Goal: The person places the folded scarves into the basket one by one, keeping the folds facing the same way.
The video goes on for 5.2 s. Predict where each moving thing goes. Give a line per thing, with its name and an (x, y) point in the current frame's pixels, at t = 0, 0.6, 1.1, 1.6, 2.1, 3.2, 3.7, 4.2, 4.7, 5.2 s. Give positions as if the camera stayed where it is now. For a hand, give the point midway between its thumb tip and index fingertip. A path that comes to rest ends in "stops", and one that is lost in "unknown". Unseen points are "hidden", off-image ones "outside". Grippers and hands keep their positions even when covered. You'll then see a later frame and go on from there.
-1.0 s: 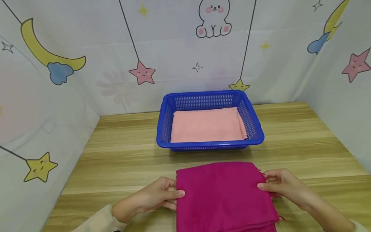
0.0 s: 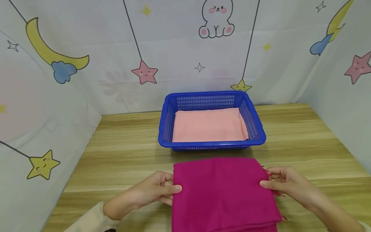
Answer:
folded magenta scarf: (223, 193) (224, 189) (223, 184) (224, 178) (222, 172) (220, 157) (219, 151) (218, 141) (218, 136) (217, 129)
left hand: (179, 189) (179, 184) (179, 178) (179, 171) (178, 164) (172, 148) (171, 143) (171, 133) (172, 128) (174, 122)
right hand: (255, 180) (258, 175) (258, 170) (258, 165) (258, 158) (254, 143) (253, 140) (252, 131) (251, 124) (250, 117)

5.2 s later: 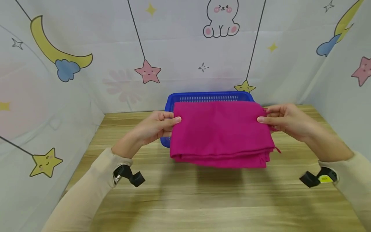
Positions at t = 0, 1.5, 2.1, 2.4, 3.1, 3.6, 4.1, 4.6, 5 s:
folded magenta scarf: (221, 130) (218, 116) (216, 113) (215, 113) (212, 115) (211, 118) (211, 120) stops
left hand: (177, 122) (172, 112) (174, 109) (177, 108) (178, 111) (179, 113) (181, 114) (182, 115) (183, 117)
right hand: (254, 119) (249, 104) (245, 99) (243, 98) (237, 103) (235, 105) (234, 109) (234, 113) (233, 115)

